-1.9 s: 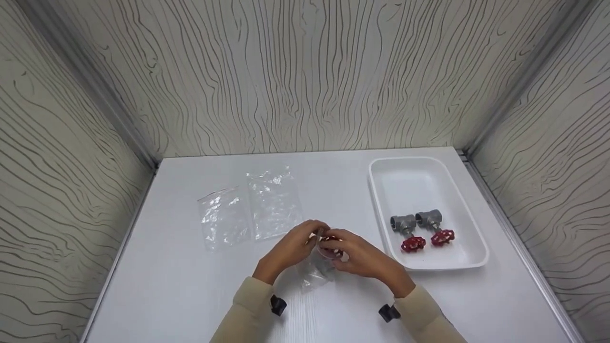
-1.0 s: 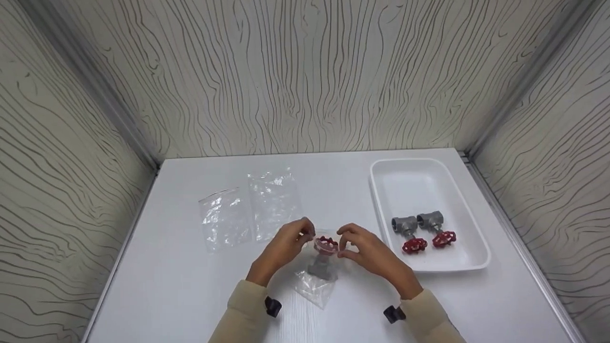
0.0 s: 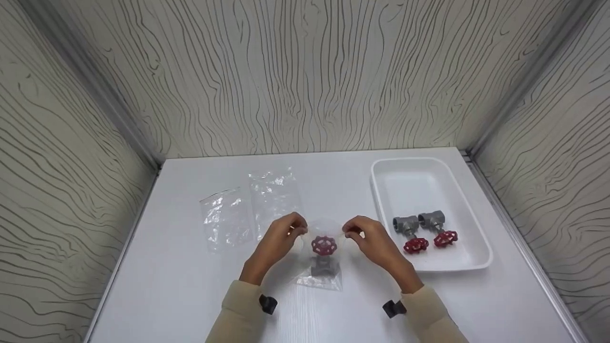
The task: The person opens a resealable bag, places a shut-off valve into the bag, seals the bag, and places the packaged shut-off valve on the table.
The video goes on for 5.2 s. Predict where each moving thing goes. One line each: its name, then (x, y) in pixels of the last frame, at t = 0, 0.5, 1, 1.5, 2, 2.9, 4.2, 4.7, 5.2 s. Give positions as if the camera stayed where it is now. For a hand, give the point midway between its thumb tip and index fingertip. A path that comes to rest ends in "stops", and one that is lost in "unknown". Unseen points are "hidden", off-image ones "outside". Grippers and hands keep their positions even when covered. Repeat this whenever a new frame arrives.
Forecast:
metal shut-off valve with red handwheel: (324, 255) (327, 246) (328, 241) (330, 240) (329, 241) (327, 241) stops
clear resealable plastic bag: (322, 257) (325, 243) (326, 236) (328, 235) (327, 235) (322, 235) (317, 238) stops
right hand: (351, 240) (355, 229) (358, 228) (359, 227) (345, 234) (329, 234) (322, 229) stops

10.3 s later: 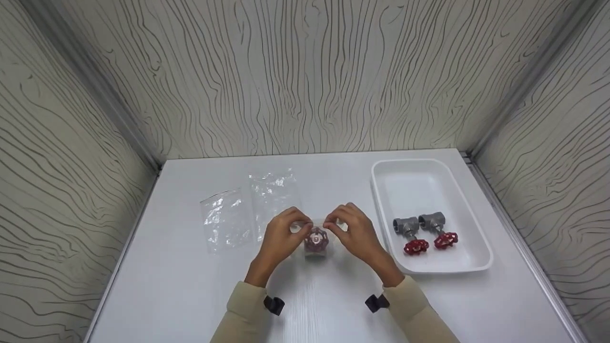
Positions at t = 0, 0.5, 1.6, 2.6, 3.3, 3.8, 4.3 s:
clear resealable plastic bag: (317, 237) (318, 237) (317, 237) (317, 237) (316, 234) (321, 230) (323, 224)
left hand: (318, 232) (318, 231) (317, 232) (310, 228) (312, 246) (316, 251) (324, 249)
right hand: (332, 232) (337, 232) (338, 229) (330, 251) (330, 246) (327, 249) (338, 248)

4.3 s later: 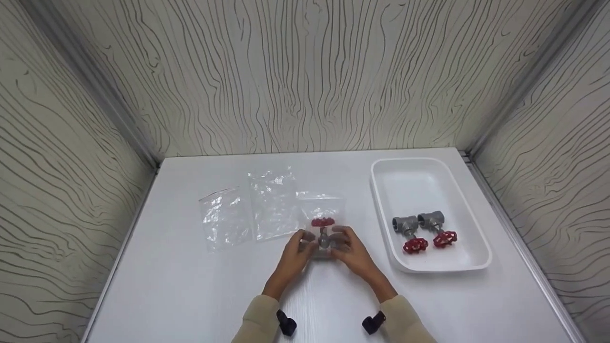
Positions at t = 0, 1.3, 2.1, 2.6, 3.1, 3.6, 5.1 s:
metal shut-off valve with red handwheel: (323, 236) (341, 218) stops
clear resealable plastic bag: (322, 223) (339, 211) stops
left hand: (324, 247) (343, 233) (344, 230) (343, 230) (336, 229) (328, 233) (277, 221)
right hand: (337, 247) (356, 232) (359, 230) (360, 231) (362, 231) (364, 229) (330, 222)

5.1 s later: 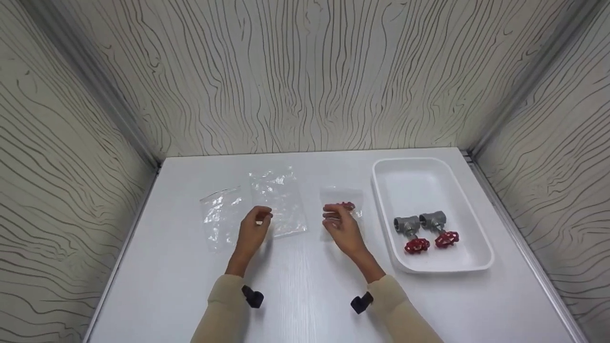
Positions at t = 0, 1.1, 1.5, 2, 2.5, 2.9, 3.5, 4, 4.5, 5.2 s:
large clear resealable plastic bag: (277, 201) (279, 206) (280, 213) (284, 215) (286, 212) (294, 216) (302, 219) (306, 224) (308, 229) (310, 229)
left hand: (278, 221) (265, 227) (267, 228) (269, 228) (274, 229) (279, 233) (285, 222) (289, 215) stops
right hand: (331, 222) (312, 232) (312, 232) (314, 231) (317, 229) (321, 222) (327, 227) (332, 234) (336, 228) (343, 226)

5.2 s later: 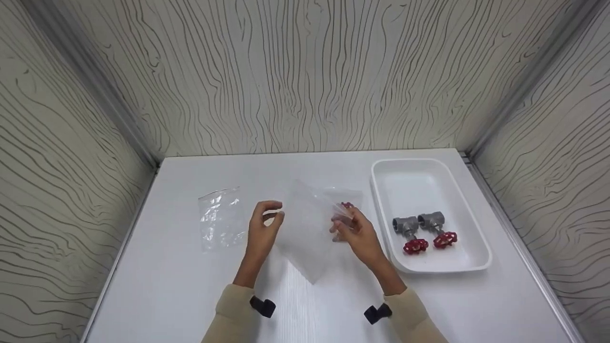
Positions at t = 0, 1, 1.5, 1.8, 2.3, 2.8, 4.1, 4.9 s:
left hand: (290, 216) (321, 221) (328, 230) (330, 232) (321, 226) (325, 235) (324, 244) (320, 239)
right hand: (342, 227) (332, 239) (333, 232) (331, 233) (337, 236) (339, 236) (346, 231) (366, 217)

